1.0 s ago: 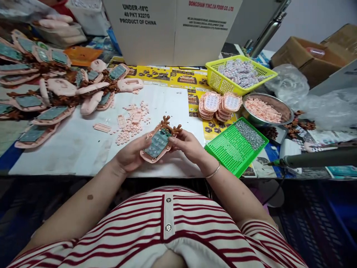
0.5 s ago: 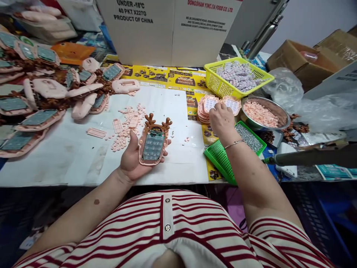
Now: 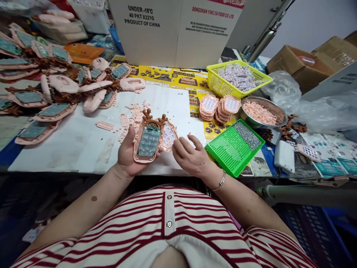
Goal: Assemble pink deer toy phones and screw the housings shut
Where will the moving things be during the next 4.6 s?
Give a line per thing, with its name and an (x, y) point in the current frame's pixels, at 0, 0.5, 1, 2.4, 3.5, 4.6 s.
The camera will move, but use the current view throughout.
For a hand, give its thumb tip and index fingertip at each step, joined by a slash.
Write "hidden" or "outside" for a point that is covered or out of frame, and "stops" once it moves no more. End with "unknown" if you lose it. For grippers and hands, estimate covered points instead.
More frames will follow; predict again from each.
pink deer phone housing with antlers: (148, 141) (147, 147) (149, 137) (159, 143) (160, 148) (173, 138)
pink keypad front cover: (168, 136) (171, 146) (174, 138) (170, 145) hidden hidden
left hand: (133, 124)/(154, 126) (138, 126)/(159, 131) (143, 123)/(153, 122) (164, 139)/(167, 133) (165, 148)/(161, 138) (177, 143)/(173, 133)
right hand: (177, 151)/(170, 150) (177, 140)/(162, 140) (169, 147)/(167, 131) (157, 161)/(162, 133) (166, 155)/(160, 145) (179, 139)/(176, 133)

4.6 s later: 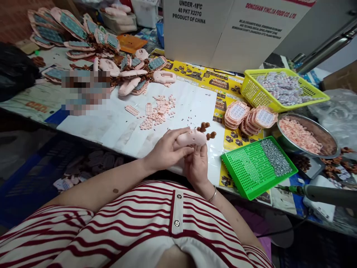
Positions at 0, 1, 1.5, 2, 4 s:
pink deer phone housing with antlers: (191, 138) (181, 144) (190, 151) (204, 173) (207, 172)
grey electric screwdriver: (329, 195) (329, 195) (329, 195) outside (313, 187)
left hand: (194, 145)/(192, 134) (180, 124)/(180, 129) (193, 128)/(192, 132) (215, 164)/(216, 161) (219, 174)/(218, 167)
right hand: (197, 142)/(194, 134) (183, 147)/(180, 147) (197, 157)/(188, 159) outside/(337, 194) (236, 171)/(241, 164)

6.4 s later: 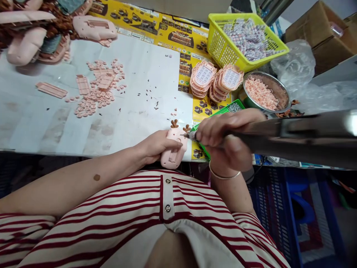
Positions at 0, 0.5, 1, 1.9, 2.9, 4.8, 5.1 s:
pink deer phone housing with antlers: (174, 147) (173, 138) (170, 131) (172, 135) (172, 130) (167, 159) (143, 142)
grey electric screwdriver: (279, 137) (275, 114) (286, 136) (280, 162) (279, 139) hidden hidden
left hand: (186, 146)/(185, 138) (180, 137)/(179, 125) (174, 123)/(174, 117) (180, 127)/(176, 119) (177, 122)/(172, 115) (167, 174)/(186, 132) (148, 158)/(161, 128)
right hand: (218, 139)/(229, 124) (227, 112)/(228, 106) (244, 129)/(247, 124) (216, 161)/(222, 151) (244, 127)/(244, 126) (177, 169)/(176, 142) (154, 154)/(153, 141)

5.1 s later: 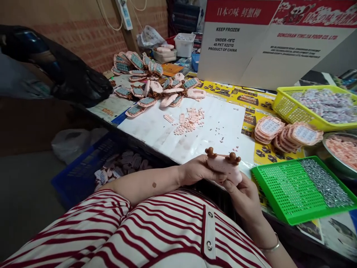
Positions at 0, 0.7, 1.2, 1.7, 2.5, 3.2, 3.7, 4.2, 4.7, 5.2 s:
pink deer phone housing with antlers: (224, 167) (127, 165) hidden hidden hidden hidden hidden hidden hidden hidden
pink deer phone housing with antlers: (146, 102) (146, 102) (149, 100) (183, 137) (200, 160) (210, 165) (210, 150) (202, 146) (203, 154) (196, 133)
pink keypad front cover: (269, 126) (269, 126) (269, 126) (269, 126) (269, 126) (269, 126) (266, 131) (215, 148) (214, 157) (220, 153)
left hand: (229, 179)/(235, 162) (138, 143)/(146, 134) (157, 102)/(145, 98) (182, 149)/(170, 123) (202, 167)/(199, 163) (208, 169)/(210, 165) (206, 150)/(211, 149) (200, 141)/(206, 140) (205, 149)/(208, 149) (184, 116)/(199, 120)
right hand: (223, 180)/(219, 170) (198, 162)/(194, 160) (200, 160)/(197, 161) (202, 143)/(204, 136) (208, 147)/(209, 148) (213, 145)/(211, 144) (271, 139)/(264, 139) (219, 163)/(211, 158) (217, 156)/(204, 145) (227, 157)/(213, 147)

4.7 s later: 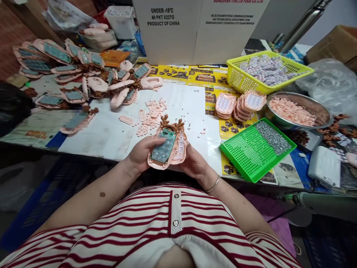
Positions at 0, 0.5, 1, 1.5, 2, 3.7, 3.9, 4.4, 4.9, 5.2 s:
grey electric screwdriver: (326, 203) (326, 203) (326, 203) (326, 203) (326, 203) hidden outside (309, 134) (313, 149) (301, 145)
pink deer phone housing with antlers: (163, 147) (145, 128) (168, 129) (178, 137) (174, 144) (208, 161) (211, 160) stops
pink keypad front cover: (179, 146) (184, 140) (176, 137) (181, 139) hidden hidden hidden hidden hidden hidden
left hand: (169, 140)/(174, 139) (128, 111)/(153, 109) (175, 129)/(170, 117) (176, 132)/(175, 121) (175, 141)/(173, 136) (214, 155)/(213, 153) (215, 155)/(213, 152) (215, 153)/(213, 151) (216, 158)/(215, 153) (219, 160)/(216, 153)
right hand: (182, 143)/(170, 135) (191, 141)/(180, 134) (169, 146)/(173, 127) (168, 153)/(172, 132) (171, 154)/(170, 146) unknown

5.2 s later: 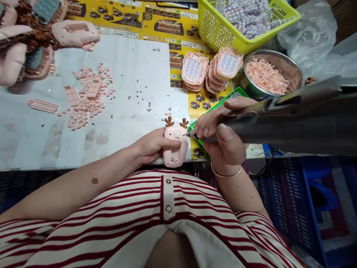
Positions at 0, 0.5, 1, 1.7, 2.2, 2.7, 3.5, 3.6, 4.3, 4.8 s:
grey electric screwdriver: (279, 123) (276, 138) (291, 98) (286, 112) (282, 122) (277, 134) (290, 105) (290, 104) (284, 143) (290, 159)
pink deer phone housing with antlers: (175, 146) (173, 147) (173, 145) (174, 147) hidden hidden (169, 139) (170, 132) stops
right hand: (219, 121)/(202, 104) (191, 136)/(189, 128) (228, 93)/(225, 72) (231, 111)/(233, 104) unknown

